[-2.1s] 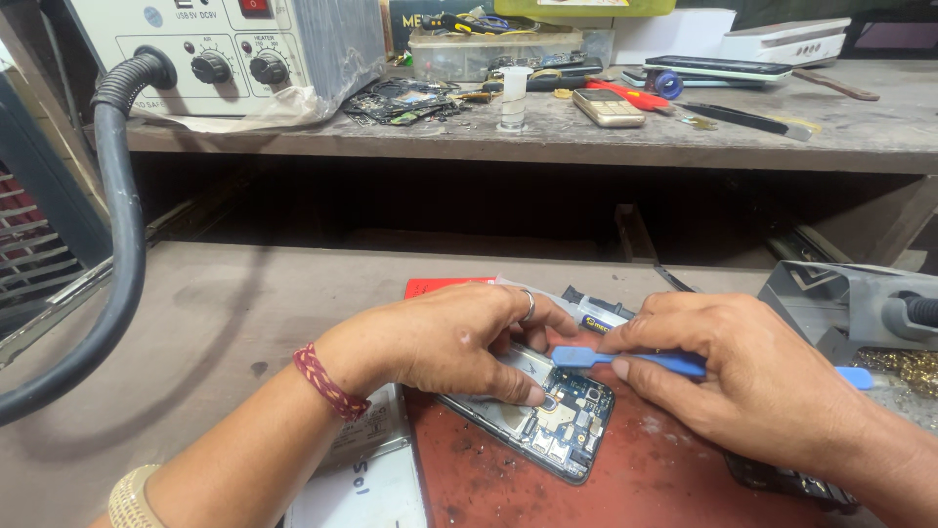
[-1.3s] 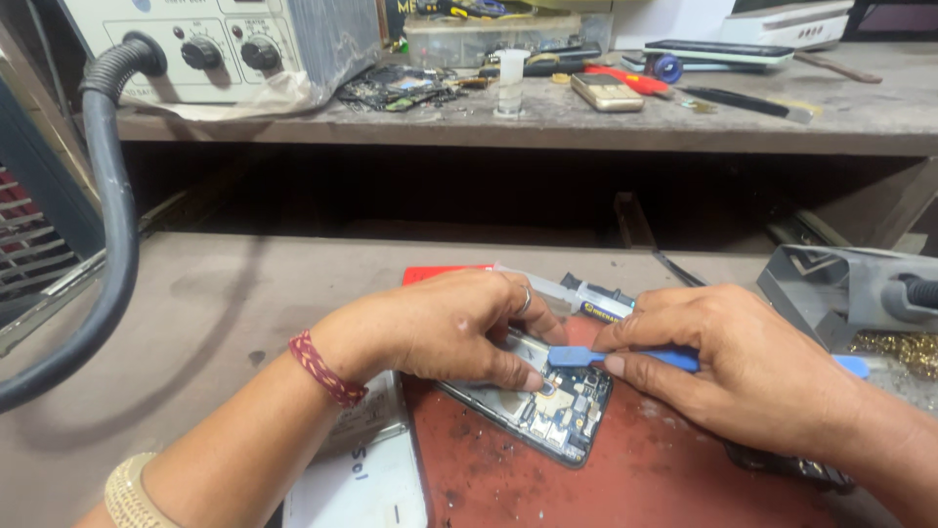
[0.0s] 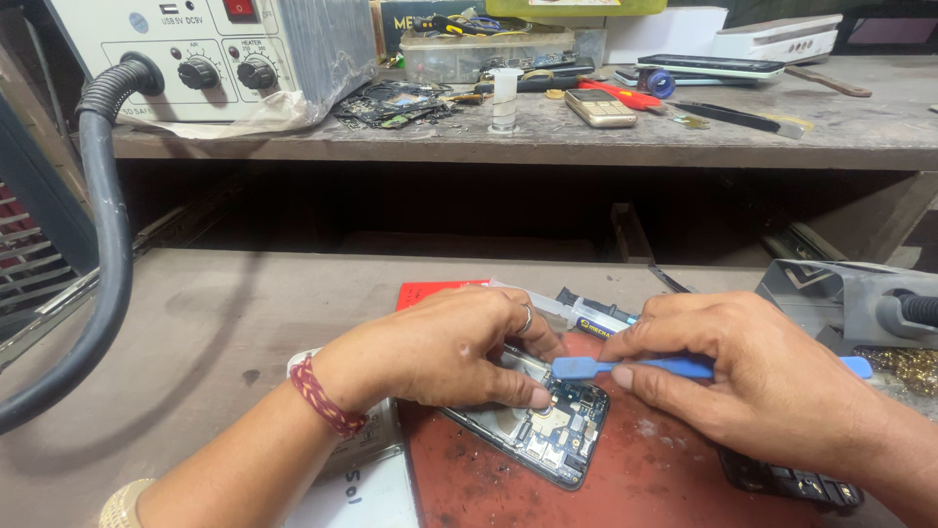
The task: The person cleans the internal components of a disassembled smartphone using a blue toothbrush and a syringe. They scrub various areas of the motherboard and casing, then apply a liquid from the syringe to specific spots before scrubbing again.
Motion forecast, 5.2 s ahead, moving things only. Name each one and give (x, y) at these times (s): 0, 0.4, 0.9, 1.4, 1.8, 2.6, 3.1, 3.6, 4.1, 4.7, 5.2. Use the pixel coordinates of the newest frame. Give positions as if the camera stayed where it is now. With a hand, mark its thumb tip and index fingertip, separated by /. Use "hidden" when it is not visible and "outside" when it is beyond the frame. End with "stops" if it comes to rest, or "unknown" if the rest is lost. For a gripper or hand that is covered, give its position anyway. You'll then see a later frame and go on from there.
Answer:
left hand: (540, 411)/(554, 366) (541, 412)/(562, 365) (542, 412)/(563, 373) (544, 419)/(566, 375) (544, 415)/(565, 373) (552, 409)/(568, 372) (552, 428)/(577, 379) (554, 426)/(577, 379) (551, 421)/(570, 376) stops
right hand: (620, 382)/(603, 364) (622, 394)/(609, 383) (619, 390)/(607, 377) (625, 387)/(610, 371) (627, 391)/(615, 381) (636, 379)/(620, 360) (625, 388)/(612, 372) (627, 396)/(612, 378) (643, 383)/(628, 366) (651, 392)/(626, 381) (650, 394)/(622, 376)

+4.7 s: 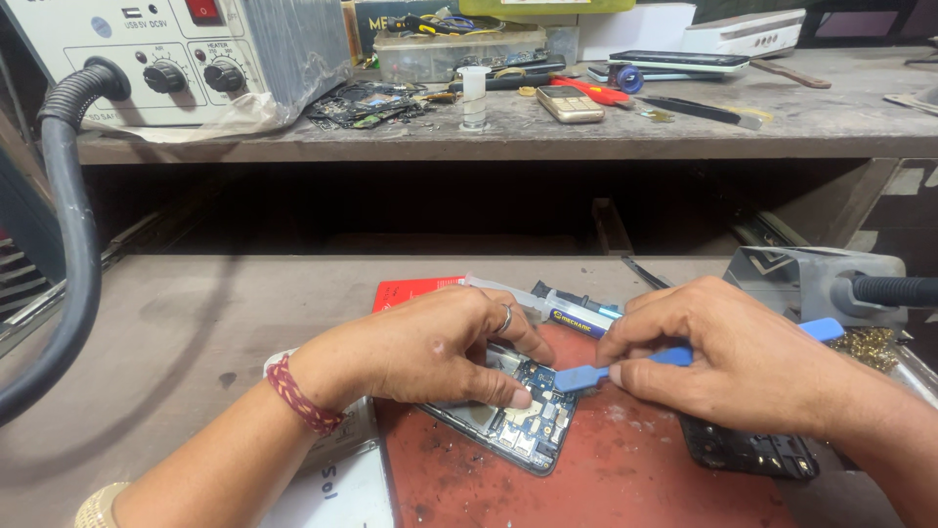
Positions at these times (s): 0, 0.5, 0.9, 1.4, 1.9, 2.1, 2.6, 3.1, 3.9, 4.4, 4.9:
blue toothbrush: (683, 356) (675, 364) (678, 369) (685, 357) (679, 359) (683, 344) (668, 366) (668, 374) (662, 362) (669, 340) (636, 355)
opened smartphone with exposed board: (481, 414) (481, 412) (482, 412) (480, 414) (480, 412) (480, 413) (480, 412) (480, 413) (480, 413) (473, 392) (473, 392)
left hand: (528, 413)/(551, 363) (527, 412)/(548, 363) (525, 408)/(547, 365) (529, 415)/(551, 366) (524, 410)/(550, 363) (526, 409)/(540, 365) (522, 410)/(544, 365) (528, 411)/(546, 363) (523, 411)/(546, 364) (507, 379)/(536, 337) (519, 325)/(533, 309)
right hand: (623, 379)/(601, 370) (623, 381)/(597, 365) (617, 395)/(586, 381) (624, 381)/(603, 364) (611, 386)/(581, 367) (618, 364)/(599, 348) (598, 400)/(577, 381) (609, 412)/(586, 400) (613, 393)/(589, 378) (609, 355)/(589, 334) (591, 370)/(589, 344)

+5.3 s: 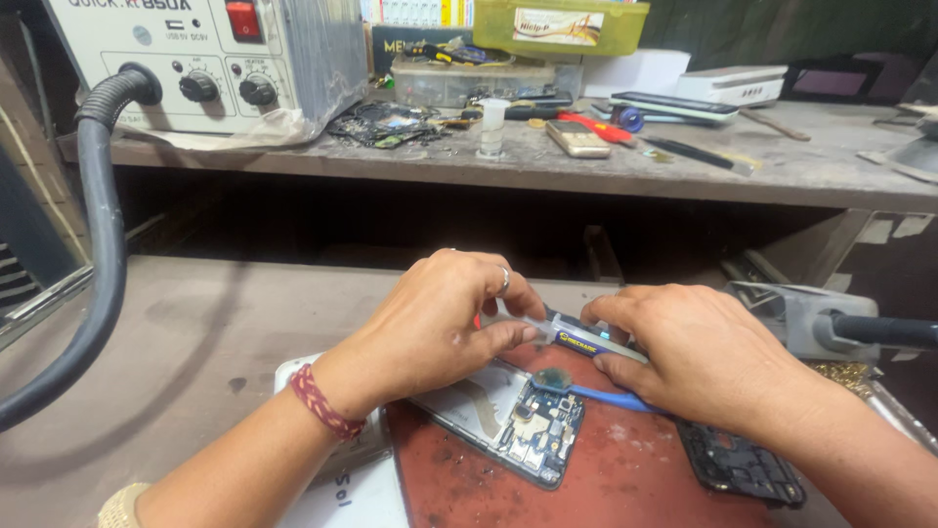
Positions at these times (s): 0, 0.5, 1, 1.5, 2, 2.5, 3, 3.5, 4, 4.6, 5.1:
syringe with purple label: (551, 330) (533, 261) (532, 233) (564, 257) (648, 231) (615, 244) (589, 274) (581, 273) (619, 263) (596, 292) (561, 294)
left hand: (524, 341)/(532, 320) (510, 228)/(436, 134) (537, 264)/(539, 263) (548, 286)/(535, 295) (544, 288)/(535, 310) (549, 331)/(546, 335) (558, 360)/(554, 361) (546, 355)/(542, 351) (532, 383)/(552, 357) (512, 398)/(543, 376) (510, 412)/(538, 384)
right hand: (606, 365)/(590, 327) (579, 294)/(566, 284) (577, 282)/(555, 290) (572, 268)/(535, 274) (797, 136)/(640, 257) (654, 192)/(572, 228) (602, 220)/(638, 138) (576, 295)/(662, 113) (614, 285)/(703, 103) (598, 339)/(642, 151) (557, 326)/(599, 137)

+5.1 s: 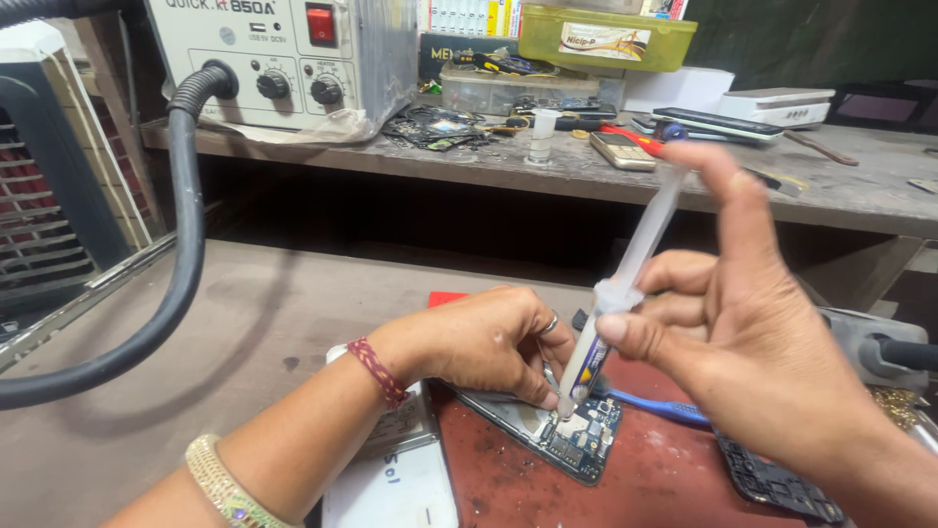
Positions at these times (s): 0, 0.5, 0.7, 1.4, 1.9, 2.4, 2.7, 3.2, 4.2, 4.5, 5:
syringe with purple label: (617, 298) (608, 288) (607, 294) (603, 309) (620, 311) (595, 303) (587, 299) (584, 290) (616, 295) (630, 298) (644, 279)
left hand: (547, 410)/(576, 386) (543, 409)/(567, 385) (545, 409)/(570, 388) (541, 411)/(568, 391) (542, 409)/(569, 393) (548, 413)/(567, 393) (545, 410)/(554, 393) (540, 408)/(565, 396) stops
right hand: (607, 329)/(663, 152) (607, 320)/(663, 150) (596, 327)/(648, 148) (605, 343)/(623, 166) (617, 346)/(638, 165) (594, 333)/(616, 158) (591, 330)/(614, 158) (577, 319)/(619, 148) (607, 322)/(643, 151) (637, 326)/(659, 160) (633, 302)/(681, 134)

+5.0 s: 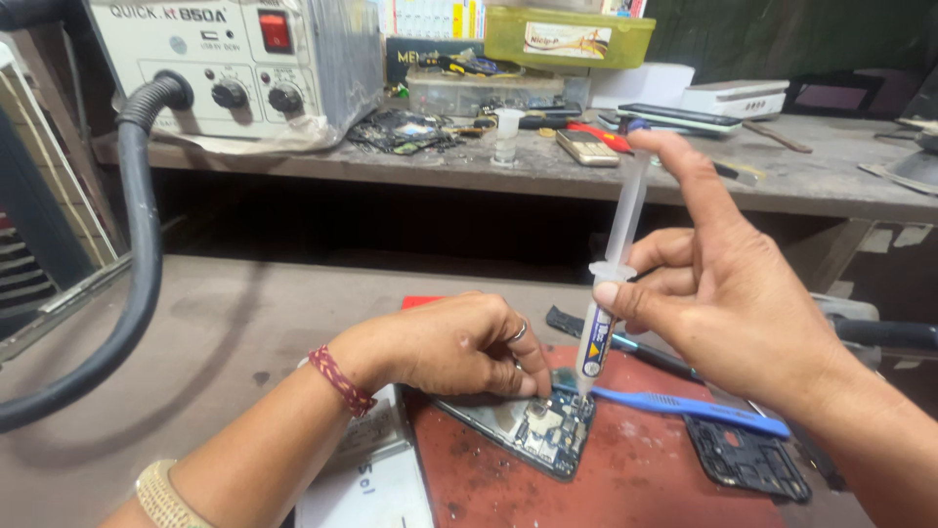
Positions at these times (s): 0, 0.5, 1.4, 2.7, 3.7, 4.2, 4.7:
syringe with purple label: (611, 274) (580, 272) (575, 231) (578, 256) (626, 288) (640, 305) (629, 323)
opened smartphone with exposed board: (500, 411) (500, 411) (500, 411) (573, 440) (586, 452) stops
left hand: (532, 395)/(544, 395) (500, 362)/(515, 344) (451, 321)/(453, 318) (515, 367)/(525, 359) (502, 395)/(524, 373) stops
right hand: (601, 298)/(638, 129) (573, 292)/(599, 142) (571, 244)/(618, 102) (567, 276)/(610, 125) (611, 311)/(638, 157) (626, 322)/(647, 172) (611, 343)/(624, 186)

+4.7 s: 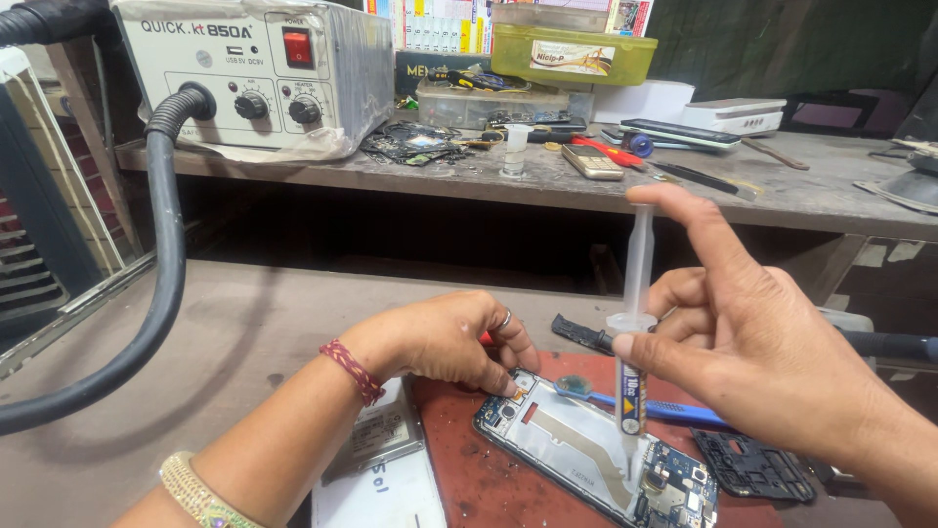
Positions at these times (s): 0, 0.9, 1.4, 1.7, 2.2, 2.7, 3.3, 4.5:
syringe with purple label: (632, 327) (556, 301) (536, 292) (534, 279) (553, 268) (562, 268) (569, 258) (565, 265)
left hand: (507, 396)/(528, 375) (507, 398)/(523, 374) (496, 394)/(508, 377) (496, 378)/(517, 369) (507, 374)/(518, 366) (504, 382)/(524, 369) stops
right hand: (614, 346)/(627, 196) (546, 324)/(578, 174) (530, 315)/(573, 169) (526, 299)/(575, 162) (548, 290)/(599, 159) (550, 287)/(599, 152) (559, 276)/(615, 144) (551, 283)/(599, 147)

